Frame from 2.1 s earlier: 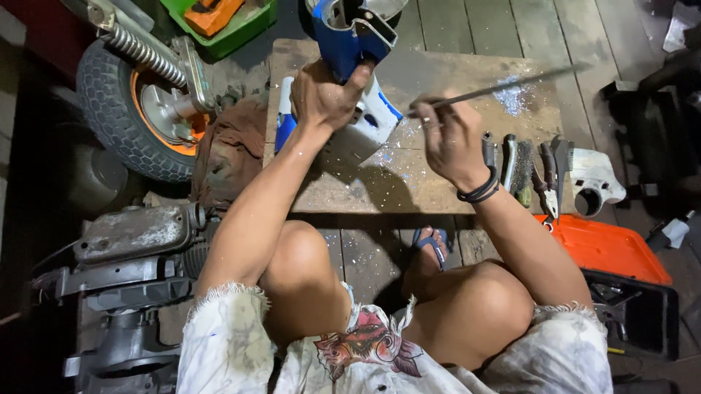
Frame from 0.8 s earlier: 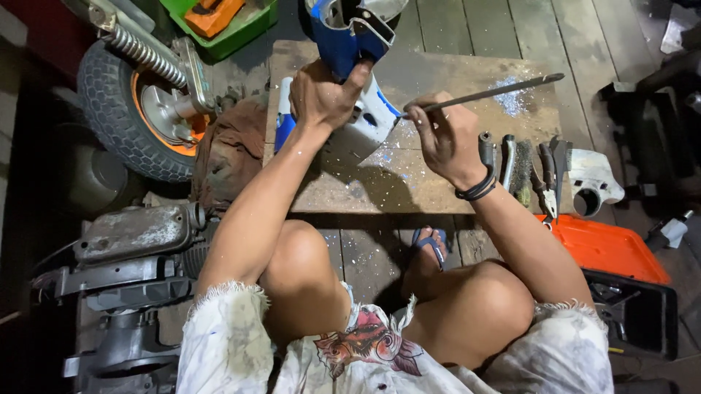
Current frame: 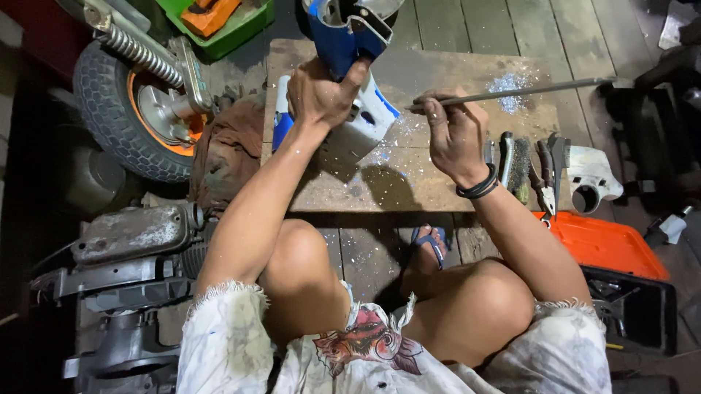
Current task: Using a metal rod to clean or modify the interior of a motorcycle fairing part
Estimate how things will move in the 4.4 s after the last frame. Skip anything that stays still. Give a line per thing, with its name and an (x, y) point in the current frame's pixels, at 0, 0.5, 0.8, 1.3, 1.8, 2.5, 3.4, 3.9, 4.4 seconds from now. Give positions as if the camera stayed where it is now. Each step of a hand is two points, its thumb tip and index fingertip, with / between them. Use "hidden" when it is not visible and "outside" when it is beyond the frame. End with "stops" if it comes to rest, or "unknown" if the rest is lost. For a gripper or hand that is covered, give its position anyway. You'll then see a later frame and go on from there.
long metal rod: (507, 93) (488, 105) (472, 119) (468, 114) (481, 106) (492, 115) (481, 129) (479, 124) (480, 123)
right hand: (428, 100)/(424, 100) (415, 107)/(411, 107) (411, 108)/(412, 108) (401, 125)/(407, 127) (404, 111)/(399, 107) (418, 98)/(413, 96) (415, 104)/(409, 96) (411, 98)/(407, 92) (410, 100)/(408, 93)

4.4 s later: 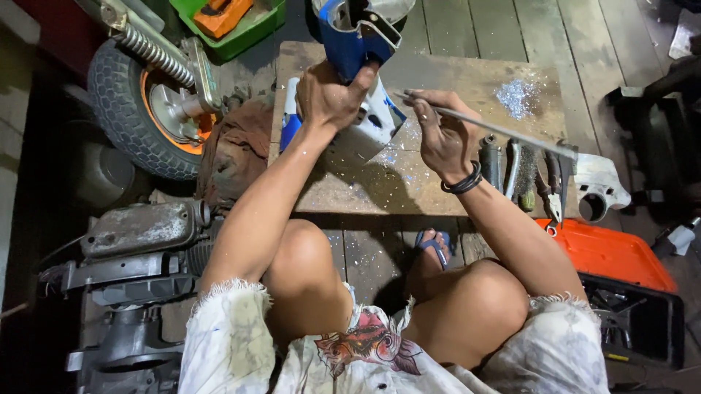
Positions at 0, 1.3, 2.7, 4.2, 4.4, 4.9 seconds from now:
long metal rod: (489, 126) (505, 123) (529, 84) (515, 101) (507, 103) (519, 110)
left hand: (373, 66)/(350, 82) (376, 79)/(355, 91) (366, 45)/(344, 84) (379, 58)/(348, 92) stops
right hand: (419, 102)/(417, 95) (435, 105)/(428, 99) (438, 90)/(430, 93) (426, 100)/(423, 99) (422, 100)/(417, 99) (429, 98)/(418, 97)

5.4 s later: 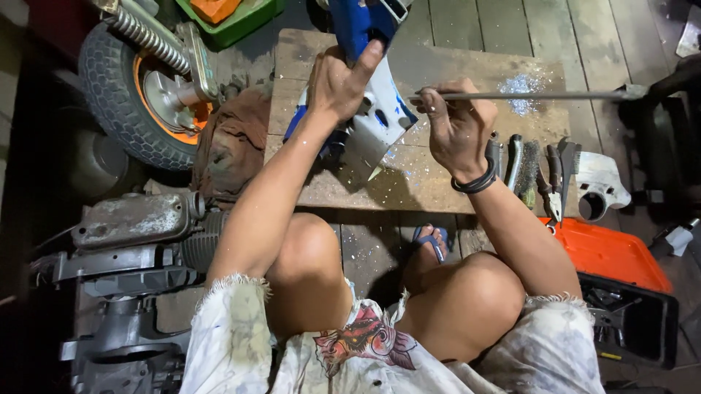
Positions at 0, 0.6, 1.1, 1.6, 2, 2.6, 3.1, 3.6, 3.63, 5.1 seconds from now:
long metal rod: (524, 96) (520, 130) (499, 118) (518, 114) (509, 121) (516, 111) (513, 91) (516, 107) (520, 115) (518, 87)
right hand: (430, 92)/(429, 92) (435, 99)/(431, 99) (417, 97)/(421, 98) (429, 95)/(428, 98) (423, 96)/(426, 97) (429, 98)/(432, 108) (435, 96)/(444, 112) (436, 101)/(431, 109) (433, 103)/(430, 110) (442, 88)/(442, 99)

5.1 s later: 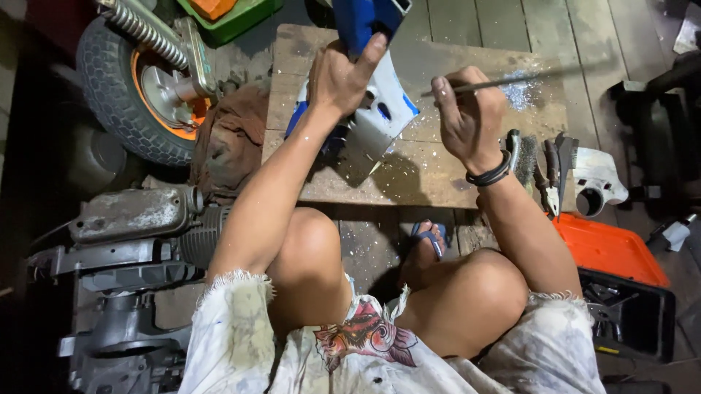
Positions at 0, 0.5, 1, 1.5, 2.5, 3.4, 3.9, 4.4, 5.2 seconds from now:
blue and white motorcycle fairing part: (375, 82) (371, 86) (374, 87) (383, 92) stops
long metal rod: (515, 79) (483, 94) hidden hidden hidden hidden hidden hidden hidden
left hand: (380, 42)/(349, 80) (375, 42)/(345, 75) (384, 45)/(354, 76) (396, 52)/(363, 82) (386, 50)/(363, 80) (382, 50)/(360, 78) (389, 57)/(361, 86) (382, 53)/(368, 76) (384, 54)/(362, 72)
right hand: (439, 80)/(439, 92) (492, 83)/(473, 82) (422, 112)/(411, 92) (427, 119)/(411, 99) (407, 104)/(397, 83) (411, 111)/(398, 92) (415, 110)/(403, 91) (406, 107)/(397, 89) (409, 106)/(398, 87)

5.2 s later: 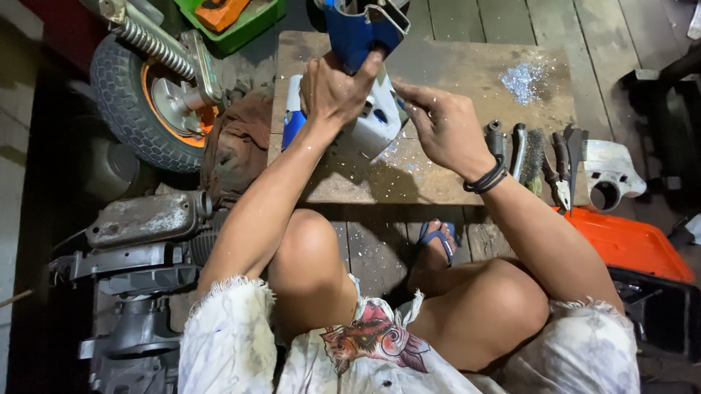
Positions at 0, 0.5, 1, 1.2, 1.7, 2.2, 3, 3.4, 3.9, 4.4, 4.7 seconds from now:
left hand: (377, 55)/(359, 74) (378, 55)/(361, 76) (377, 54)/(360, 85) (379, 54)/(359, 82) (375, 54)/(360, 81) (372, 50)/(354, 77) (369, 47)/(350, 82) (367, 50)/(348, 81) (373, 51)/(355, 74) (368, 49)/(345, 83) (379, 54)/(358, 78)
right hand: (405, 104)/(393, 86) (402, 103)/(391, 84) (403, 101)/(392, 80) (403, 97)/(392, 80) (403, 97)/(390, 80) (403, 91)/(385, 72) (394, 80)/(380, 60) (395, 87)/(381, 69) (396, 88)/(384, 68) (422, 116)/(411, 106) (413, 112)/(401, 99)

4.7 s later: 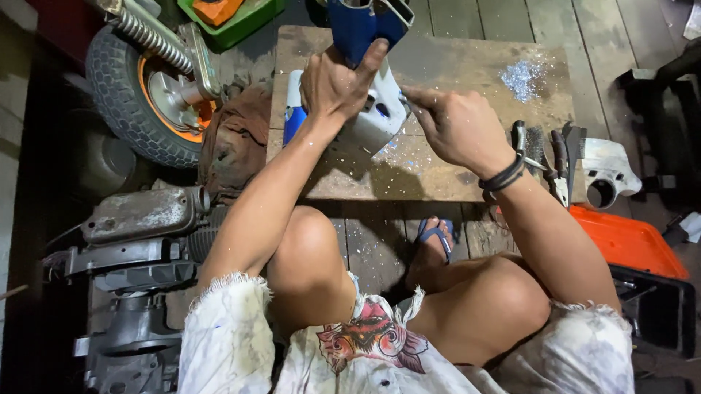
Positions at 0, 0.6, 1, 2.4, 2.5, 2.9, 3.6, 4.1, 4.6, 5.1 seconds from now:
blue and white motorcycle fairing part: (375, 88) (378, 85) (380, 86) (378, 90) (376, 87) (365, 77) stops
long metal rod: (478, 135) (478, 136) (485, 135) (461, 77) (471, 102) (507, 73) (500, 104) (500, 99) (498, 106) (495, 106)
left hand: (381, 46)/(359, 71) (383, 46)/(351, 80) (387, 47)/(358, 77) (384, 52)/(361, 84) (376, 49)/(365, 77) (361, 34)/(341, 69) (370, 36)/(344, 73) (363, 33)/(349, 62) (363, 33)/(345, 68) (361, 32)/(341, 68)
right hand: (415, 106)/(402, 92) (416, 106)/(407, 91) (419, 112)/(423, 106) (441, 73)/(456, 22) (472, 67)/(458, 56) (454, 83)/(440, 104) (414, 88)/(417, 92) (412, 88)/(417, 89) stops

